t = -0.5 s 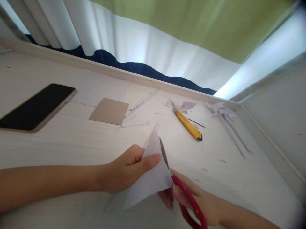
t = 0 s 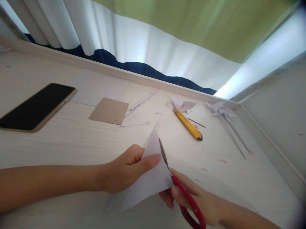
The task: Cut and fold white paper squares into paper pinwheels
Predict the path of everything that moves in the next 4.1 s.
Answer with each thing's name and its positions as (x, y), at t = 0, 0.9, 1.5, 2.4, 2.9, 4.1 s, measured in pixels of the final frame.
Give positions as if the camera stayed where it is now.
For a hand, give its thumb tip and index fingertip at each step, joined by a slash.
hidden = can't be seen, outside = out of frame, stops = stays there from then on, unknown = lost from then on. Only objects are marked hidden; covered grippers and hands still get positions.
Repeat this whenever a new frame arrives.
left hand: (161, 158)/(160, 181) (161, 159)/(164, 182) (161, 159)/(158, 180) (161, 160)/(153, 180) (160, 159)/(152, 179) (160, 159)/(149, 179)

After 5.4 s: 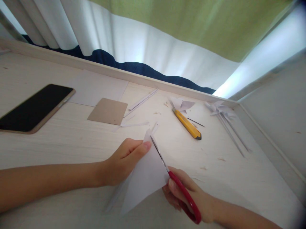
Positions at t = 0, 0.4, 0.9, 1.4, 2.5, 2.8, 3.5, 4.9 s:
folded white paper triangle: (146, 175) (147, 176) (147, 179) (147, 179) (146, 181) (146, 181) (146, 182) (146, 184)
left hand: (151, 143)/(139, 162) (153, 145)/(139, 164) (153, 147)/(140, 168) (154, 148)/(140, 168) (154, 150)/(138, 168) (153, 149)/(138, 168) (154, 152)/(139, 171) (155, 153)/(139, 172)
right hand: (169, 183)/(169, 191) (170, 181)/(165, 190) (169, 184)/(165, 192) (169, 184)/(169, 198) (169, 185)/(167, 200) (168, 184)/(166, 198) (167, 187)/(159, 192) (166, 184)/(165, 194)

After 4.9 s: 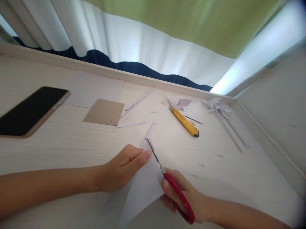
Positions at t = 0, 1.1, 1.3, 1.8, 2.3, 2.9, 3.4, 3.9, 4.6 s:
folded white paper triangle: (143, 184) (143, 185) (144, 185) (143, 185) (143, 181) (144, 153) (139, 162) (142, 145) (139, 136)
red-handled scissors: (168, 177) (169, 177) (169, 176) (168, 176) (169, 172) (175, 142) (168, 157) (176, 192) (176, 192)
left hand: (151, 152)/(136, 172) (150, 153)/(135, 170) (151, 152)/(136, 170) (151, 152)/(135, 169) (150, 148)/(137, 167) (143, 130)/(138, 144) (135, 140)/(130, 155) (138, 133)/(140, 125) (143, 144)/(135, 117)
right hand: (163, 182)/(163, 192) (162, 182)/(165, 192) (161, 182)/(165, 192) (161, 181)/(163, 194) (163, 172)/(163, 187) (171, 142)/(170, 135) (165, 136)/(166, 129) (155, 145)/(153, 141) (151, 141)/(149, 140)

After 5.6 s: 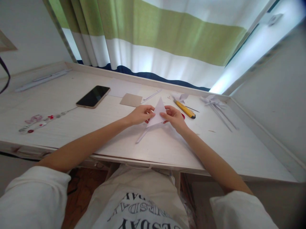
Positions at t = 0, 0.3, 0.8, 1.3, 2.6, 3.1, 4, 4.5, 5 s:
folded white paper triangle: (158, 114) (158, 117) (157, 119) (159, 116) (158, 121) (159, 123) stops
left hand: (157, 116)/(157, 114) (157, 115)/(157, 118) (160, 116)/(157, 119) (159, 119)/(158, 116) (158, 123)/(158, 121) (158, 125)/(158, 124) (157, 128)/(156, 130) stops
right hand: (161, 113)/(161, 108) (163, 113)/(160, 108) (165, 116)/(158, 113) (171, 105)/(163, 107) (160, 119)/(162, 116) (159, 122)/(161, 120) stops

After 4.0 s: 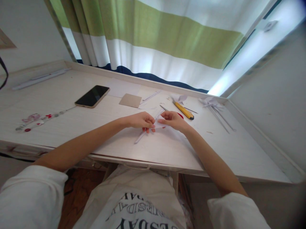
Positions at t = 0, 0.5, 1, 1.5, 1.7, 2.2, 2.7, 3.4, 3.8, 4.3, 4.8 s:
left hand: (155, 128)/(155, 131) (156, 129)/(154, 131) (156, 129)/(154, 131) (156, 131)/(154, 132) (155, 132)/(152, 133) (155, 132)/(154, 134) (155, 131)/(154, 134) (155, 132)/(152, 133) stops
right hand: (159, 123)/(159, 120) (158, 123)/(159, 121) (159, 123)/(159, 121) (159, 121)/(160, 123) (159, 121)/(160, 123) (158, 127)/(161, 126) stops

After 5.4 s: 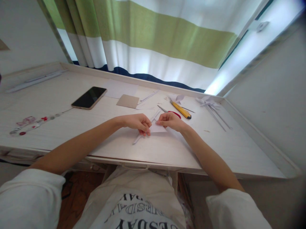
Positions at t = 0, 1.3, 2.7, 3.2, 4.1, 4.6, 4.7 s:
folded white paper triangle: (156, 128) (154, 123) (153, 122) stops
left hand: (151, 134)/(150, 133) (148, 128)/(147, 128) (148, 126)/(147, 125) (152, 120)/(145, 125) (154, 116)/(148, 121) (154, 115)/(149, 119) (154, 115)/(149, 119)
right hand: (157, 124)/(160, 125) (158, 122)/(158, 123) (158, 122)/(157, 122) (156, 122)/(155, 123) (154, 119)/(156, 123) stops

